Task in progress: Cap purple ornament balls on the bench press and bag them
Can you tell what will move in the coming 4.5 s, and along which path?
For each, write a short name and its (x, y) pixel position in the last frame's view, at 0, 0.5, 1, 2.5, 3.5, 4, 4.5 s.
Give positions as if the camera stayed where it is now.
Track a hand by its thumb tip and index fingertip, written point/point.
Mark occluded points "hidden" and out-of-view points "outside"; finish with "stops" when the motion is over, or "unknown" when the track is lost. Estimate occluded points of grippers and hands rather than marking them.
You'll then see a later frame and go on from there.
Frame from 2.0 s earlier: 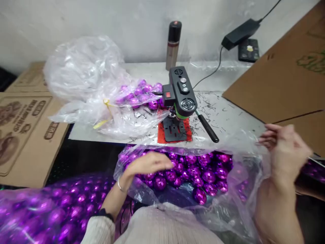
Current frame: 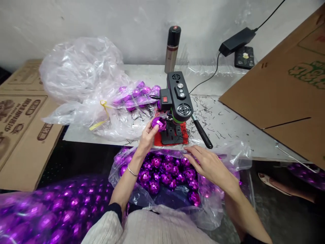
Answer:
purple ornament ball: (158, 125) (169, 127) (172, 128) (171, 133) (154, 119) (168, 126) (173, 128)
left hand: (156, 124)/(156, 117) (173, 132)/(167, 121) (176, 135)/(171, 122) (176, 143)/(170, 126) (150, 116)/(155, 116) (171, 130)/(165, 122) (176, 133)/(170, 122)
right hand: (185, 156)/(183, 150) (188, 159)/(186, 154) (197, 143)/(217, 124) (198, 130)/(191, 139) stops

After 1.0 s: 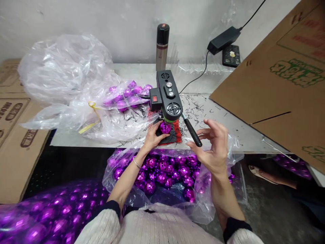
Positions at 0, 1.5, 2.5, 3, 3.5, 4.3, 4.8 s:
black press lever handle: (193, 133) (194, 134) (193, 135) (193, 137) (194, 136) (185, 140) (192, 138)
purple ornament ball: (165, 127) (164, 132) (146, 119) (161, 126) (166, 127) stops
left hand: (169, 134)/(164, 121) (170, 142)/(163, 126) (142, 116)/(148, 116) (165, 130)/(158, 121) (169, 132)/(163, 121) stops
right hand: (188, 142)/(206, 122) (188, 129)/(183, 138) (188, 127)/(182, 138) (187, 129)/(181, 138) (187, 127)/(182, 137) (182, 139)/(176, 142) (188, 129)/(183, 140)

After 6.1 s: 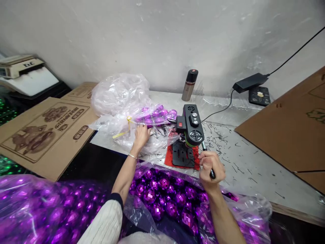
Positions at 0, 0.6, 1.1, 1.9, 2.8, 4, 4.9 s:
black press lever handle: (209, 166) (209, 166) (216, 160) (215, 164) (206, 166) (211, 165) (212, 164)
purple ornament ball: hidden (153, 130) (176, 149) (183, 151) (184, 150) hidden hidden
purple ornament ball: hidden (161, 129) (161, 129) (161, 129) (161, 129) (161, 129) (178, 150)
left hand: (152, 129)/(150, 129) (154, 128)/(155, 128) (179, 154)/(175, 144) (186, 158)/(182, 144) (188, 158)/(183, 144) (183, 175)/(178, 152) (180, 153)/(176, 145)
right hand: (204, 159)/(200, 167) (205, 158)/(200, 167) (211, 149)/(205, 160) (209, 154)/(204, 163) (202, 163)/(196, 166) (208, 157)/(201, 164) (209, 154)/(202, 162)

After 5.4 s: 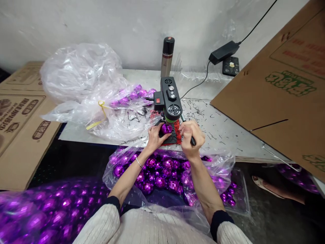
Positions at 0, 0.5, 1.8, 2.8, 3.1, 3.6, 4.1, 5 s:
purple ornament ball: (167, 128) (166, 128) (167, 153) hidden hidden hidden hidden hidden
purple ornament ball: hidden hidden hidden (148, 120) (157, 131) (165, 128) (164, 127) (167, 128)
left hand: (170, 134)/(164, 123) (170, 134)/(165, 123) (171, 160)/(168, 141) (144, 119)/(150, 120) (155, 129)/(157, 128) (168, 133)/(164, 124) stops
right hand: (186, 128)/(180, 136) (183, 136)/(177, 140) (186, 129)/(180, 138) (187, 128)/(180, 137) (189, 122)/(183, 134) (188, 125)/(182, 135) (187, 127)/(181, 136) (185, 130)/(179, 137)

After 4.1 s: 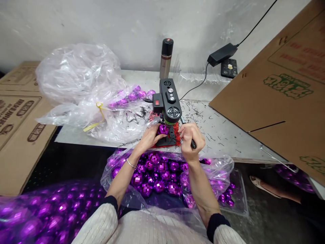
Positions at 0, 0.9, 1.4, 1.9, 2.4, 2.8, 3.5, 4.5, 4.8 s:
black press lever handle: (190, 138) (189, 139) (184, 142) (184, 141) (183, 141) (191, 136) (190, 139) (188, 140) (190, 138)
purple ornament ball: hidden hidden hidden hidden hidden hidden hidden (136, 101) (143, 122)
left hand: (166, 135)/(163, 126) (169, 134)/(165, 125) (169, 134)/(166, 126) (169, 135)/(166, 125) (168, 134)/(165, 125) (169, 133)/(165, 124) (177, 167)/(179, 159) (141, 103)/(138, 98) (141, 120)/(145, 120)
right hand: (186, 130)/(180, 139) (183, 133)/(178, 140) (181, 139)/(176, 143) (182, 140)/(175, 143) (180, 140)/(174, 144) (187, 129)/(180, 138) (185, 131)/(180, 139) (183, 133)/(179, 141) (185, 130)/(180, 139)

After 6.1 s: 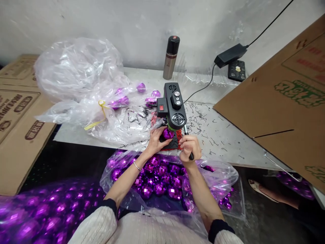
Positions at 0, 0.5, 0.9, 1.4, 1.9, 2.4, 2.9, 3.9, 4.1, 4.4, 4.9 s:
black press lever handle: (189, 148) (187, 147) (196, 146) (192, 147) (191, 148) (196, 146) (198, 144) (198, 144) (197, 144) (196, 145) (189, 148)
purple ornament ball: (151, 102) (151, 102) (151, 102) (151, 102) (148, 110) (150, 136) (154, 136) (168, 135) stops
left hand: (171, 139)/(168, 128) (172, 140)/(168, 128) (171, 141)/(167, 128) (150, 117)/(152, 115) (151, 108)/(150, 105) (149, 134)/(149, 125) (154, 133)/(154, 129) (173, 142)/(168, 128) stops
right hand: (186, 145)/(180, 148) (184, 148)/(178, 148) (192, 138)/(184, 146) (189, 141)/(182, 148) (188, 142)/(182, 148) (192, 137)/(185, 146) (194, 134)/(186, 144) (194, 133)/(186, 143) (194, 134)/(186, 143) (192, 137)/(185, 145) (187, 145)/(179, 148)

